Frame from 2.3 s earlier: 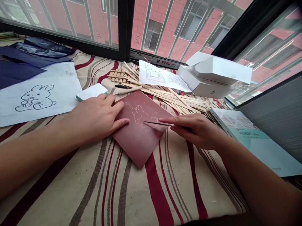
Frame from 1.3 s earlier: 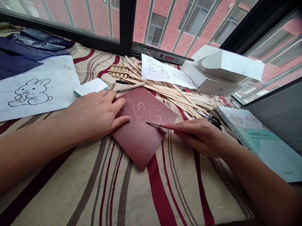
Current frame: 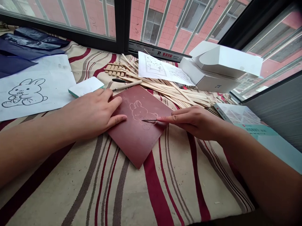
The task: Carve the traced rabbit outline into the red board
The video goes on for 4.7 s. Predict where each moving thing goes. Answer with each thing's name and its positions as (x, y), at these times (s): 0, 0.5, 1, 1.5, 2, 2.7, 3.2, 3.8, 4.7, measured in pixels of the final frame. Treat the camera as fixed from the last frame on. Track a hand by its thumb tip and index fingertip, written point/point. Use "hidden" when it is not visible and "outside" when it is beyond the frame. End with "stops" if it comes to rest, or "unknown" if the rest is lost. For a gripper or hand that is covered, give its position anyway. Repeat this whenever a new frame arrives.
black-handled pointed carving tool: (163, 121) (162, 122) (162, 129) (161, 129) (161, 132) (162, 127) (163, 124) (162, 120) (164, 126)
right hand: (173, 121)/(156, 121) (174, 122)/(157, 122) (178, 134)/(156, 127) (179, 139)/(157, 128) (179, 140)/(156, 129) (177, 131)/(156, 126) (175, 126)/(155, 123) (175, 121)/(156, 121) (176, 129)/(157, 125)

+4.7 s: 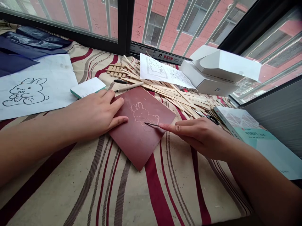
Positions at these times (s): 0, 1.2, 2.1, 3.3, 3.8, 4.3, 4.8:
black-handled pointed carving tool: (165, 128) (153, 139) (153, 141) (157, 138) (161, 132) (159, 138) (153, 139)
left hand: (126, 116)/(120, 105) (126, 117)/(117, 107) (125, 119)/(113, 108) stops
right hand: (177, 131)/(158, 127) (170, 160)/(152, 135) (171, 166)/(155, 137) (171, 154)/(155, 134) (176, 144)/(156, 130) (173, 154)/(155, 133) (167, 160)/(153, 135)

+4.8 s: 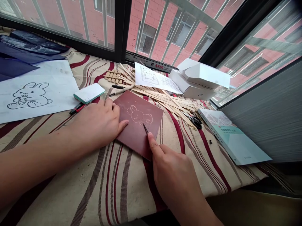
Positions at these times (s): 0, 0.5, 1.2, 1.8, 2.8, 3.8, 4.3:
red carving board: (138, 123) (138, 123) (138, 123) (140, 125) (141, 125) (145, 126) (140, 130)
black-handled pointed carving tool: (149, 136) (149, 136) (157, 134) (153, 138) (157, 132) (163, 93) (168, 116)
left hand: (124, 119)/(112, 111) (124, 120)/(111, 111) (125, 120)/(112, 111) (127, 120)/(116, 111) (126, 120)/(117, 112) (122, 108)/(125, 103) (115, 102)/(113, 102)
right hand: (162, 152)/(149, 133) (160, 154)/(149, 134) (169, 150)/(157, 132) (165, 152)/(151, 135) (173, 142)/(155, 130) (161, 99)/(158, 105) (165, 105)/(165, 112)

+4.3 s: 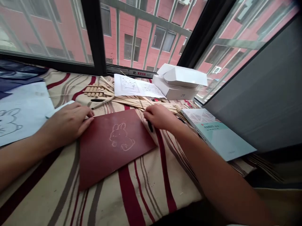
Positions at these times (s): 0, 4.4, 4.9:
red carving board: (115, 144) (111, 150) (111, 150)
black-handled pointed carving tool: (149, 122) (135, 126) (135, 126)
wooden-handled chisel: (104, 102) (120, 113) (116, 115)
left hand: (91, 118)/(91, 118) (105, 124)/(105, 122) (105, 124)/(105, 122)
right hand: (145, 113)/(146, 120) (97, 95)/(110, 110) (92, 100)/(112, 115)

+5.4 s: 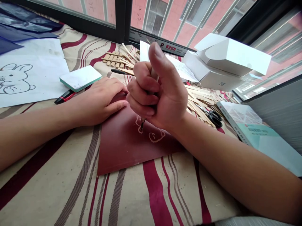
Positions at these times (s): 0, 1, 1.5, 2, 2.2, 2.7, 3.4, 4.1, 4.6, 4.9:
wooden-handled chisel: (150, 91) (143, 90) (136, 85) (137, 86) (140, 88) (150, 91) (161, 90) (149, 96) (151, 94) (131, 93)
right hand: (126, 29)/(161, 89) (117, 52)/(142, 82) (118, 60)/(132, 84) (116, 58)/(131, 85) (119, 56)/(136, 84) (140, 15)/(153, 83) unknown

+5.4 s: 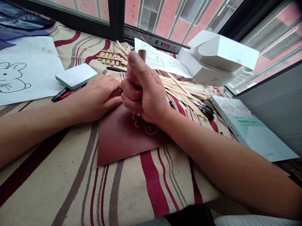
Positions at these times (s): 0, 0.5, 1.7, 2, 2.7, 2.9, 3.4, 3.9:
black-handled pointed carving tool: (172, 105) hidden (172, 106) (174, 100) (201, 19) (111, 74) (114, 88) (115, 89)
wooden-handled chisel: (140, 83) (159, 83) (149, 98) (149, 98) (149, 98) hidden hidden hidden
left hand: (123, 97)/(116, 100) (124, 97)/(123, 94) (125, 104)/(136, 103) (125, 105)/(134, 103) (122, 99)/(126, 94) (118, 98)/(123, 104) (121, 100)/(126, 106) unknown
right hand: (114, 26)/(139, 84) (154, 6)/(163, 78) (176, 112)/(164, 93) (178, 105)/(166, 101) outside/(203, 2) outside/(89, 54) (63, 29)/(94, 72) (77, 44)/(96, 70)

